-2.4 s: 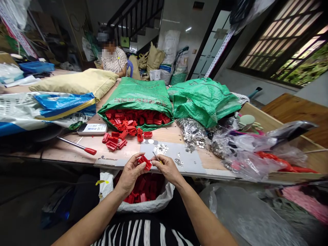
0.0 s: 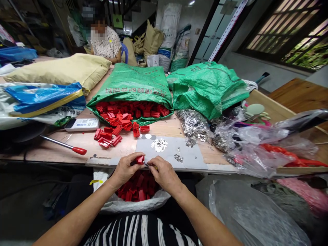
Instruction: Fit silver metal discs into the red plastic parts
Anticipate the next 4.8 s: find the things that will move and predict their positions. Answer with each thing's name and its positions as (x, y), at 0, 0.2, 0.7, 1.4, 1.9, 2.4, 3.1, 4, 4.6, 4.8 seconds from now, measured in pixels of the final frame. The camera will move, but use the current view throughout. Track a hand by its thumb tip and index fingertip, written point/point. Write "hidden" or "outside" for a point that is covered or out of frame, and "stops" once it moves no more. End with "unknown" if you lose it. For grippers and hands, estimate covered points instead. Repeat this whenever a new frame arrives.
red plastic part: (140, 160) (140, 160) (139, 164) (147, 177) hidden hidden hidden hidden hidden hidden
red plastic part: hidden hidden hidden hidden hidden hidden (142, 169) (140, 171) (142, 178) (143, 180)
small yellow-handled screwdriver: (147, 164) (146, 164) (154, 165) (156, 173) (160, 172) (169, 170) (181, 145) (155, 167) (152, 173) (151, 174)
left hand: (143, 165)/(145, 155) (142, 165)/(145, 156) (144, 169)/(142, 160) (145, 170)/(148, 172) (127, 156)/(125, 149) (123, 148)/(123, 143) (139, 167)/(140, 157) (141, 170)/(142, 154) (142, 173)/(146, 177) (143, 172)/(148, 180)
right hand: (151, 166)/(147, 166) (150, 166)/(146, 166) (155, 169)/(151, 166) (157, 178)/(149, 176) (163, 176)/(156, 172) (171, 173)/(165, 169) (181, 148)/(179, 148) (153, 169)/(152, 170) (151, 175)/(146, 173) (150, 177)/(145, 175)

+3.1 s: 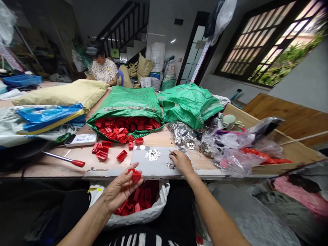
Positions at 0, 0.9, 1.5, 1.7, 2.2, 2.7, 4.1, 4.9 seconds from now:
red plastic part: (136, 176) (134, 176) (136, 182) (136, 184) (138, 185) (141, 190) (134, 178) (131, 171)
small yellow-handled screwdriver: (172, 154) (147, 171) (145, 176) (144, 177) (152, 172) (151, 176) (156, 160) (148, 162)
left hand: (134, 174)/(134, 166) (135, 174)/(136, 161) (136, 177)/(140, 180) (137, 177)/(141, 183) (137, 179)/(145, 171) (141, 178)/(146, 174) (136, 183)/(134, 175) (132, 173)/(131, 162)
right hand: (172, 156)/(170, 156) (145, 173)/(144, 174) (144, 178)/(140, 177) (143, 180)/(139, 179) (145, 178)/(147, 177) (146, 183)/(149, 182) (154, 161)/(153, 160) (143, 165)/(141, 165)

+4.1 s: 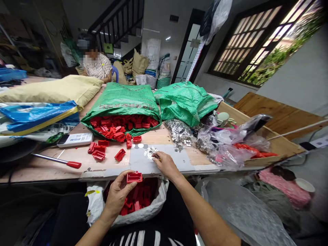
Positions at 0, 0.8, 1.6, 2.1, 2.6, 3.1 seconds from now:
red plastic part: (134, 177) (131, 170) (133, 173) (137, 167) stops
small yellow-handled screwdriver: (155, 157) (147, 160) (144, 171) (145, 169) (143, 171) hidden
left hand: (136, 181)/(134, 173) (132, 172)/(130, 160) (135, 173)/(134, 162) (139, 171)/(139, 163) stops
right hand: (154, 159)/(152, 157) (143, 163)/(141, 163) (140, 181)/(139, 174) (147, 173)/(143, 169) (147, 172)/(143, 171) (145, 171)/(142, 172)

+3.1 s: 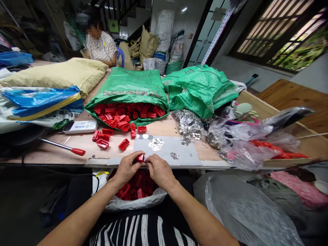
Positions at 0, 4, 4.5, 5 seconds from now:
small yellow-handled screwdriver: hidden (169, 174) (173, 178) (177, 182)
right hand: (149, 163)/(146, 164) (172, 176)/(170, 173) unknown

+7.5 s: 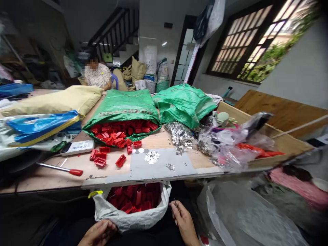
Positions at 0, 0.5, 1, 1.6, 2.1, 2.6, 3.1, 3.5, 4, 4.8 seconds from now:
red plastic part: (121, 161) (121, 161) (121, 161) (124, 161) (132, 188) (131, 189) (129, 189) (134, 190) (137, 194) (136, 197)
small yellow-handled screwdriver: (176, 203) (177, 197) (175, 195) (177, 179) (178, 165) (176, 162) (178, 158) (148, 185) (145, 188) (148, 185)
left hand: (109, 221)/(111, 222) (114, 222)/(118, 226) (118, 172)/(119, 161) (127, 163)/(125, 155) (132, 187)/(133, 172) (134, 191)/(134, 176) (136, 196)/(131, 184) (136, 194)/(135, 183) (139, 196)/(140, 186) (138, 197)/(140, 188)
right hand: (172, 203)/(170, 206) (172, 200)/(172, 202) (171, 198)/(170, 200) (172, 192)/(171, 194) (179, 168)/(176, 164) (176, 165)/(174, 164) (175, 159)/(175, 158) (146, 187)/(145, 187) (144, 191)/(142, 192) (139, 193)/(145, 189)

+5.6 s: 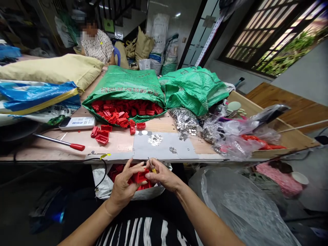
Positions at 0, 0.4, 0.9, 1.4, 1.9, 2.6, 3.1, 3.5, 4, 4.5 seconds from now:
red plastic part: (139, 176) (136, 163) (132, 158) (133, 159) (138, 162) (139, 164) (136, 159) (134, 151) stops
small yellow-handled screwdriver: (152, 167) (156, 151) (155, 140) (155, 140) (153, 151) (151, 156) (151, 154) (145, 152) (146, 154) (141, 154)
left hand: (145, 180)/(146, 170) (139, 168)/(136, 159) (135, 161)/(131, 155) (137, 162)/(133, 155) (142, 164)/(140, 157) (143, 166)/(143, 158) (140, 163)/(138, 152) (135, 155)/(138, 144) (137, 155)/(141, 144) (136, 154)/(140, 147)
right hand: (147, 176)/(148, 169) (149, 155)/(149, 153) (153, 145)/(153, 144) (152, 144)/(153, 145) (145, 154)/(146, 155) (145, 158)/(146, 156) (145, 154)/(145, 152) (145, 154)/(142, 151) (146, 155)/(141, 154) (144, 154)/(140, 155)

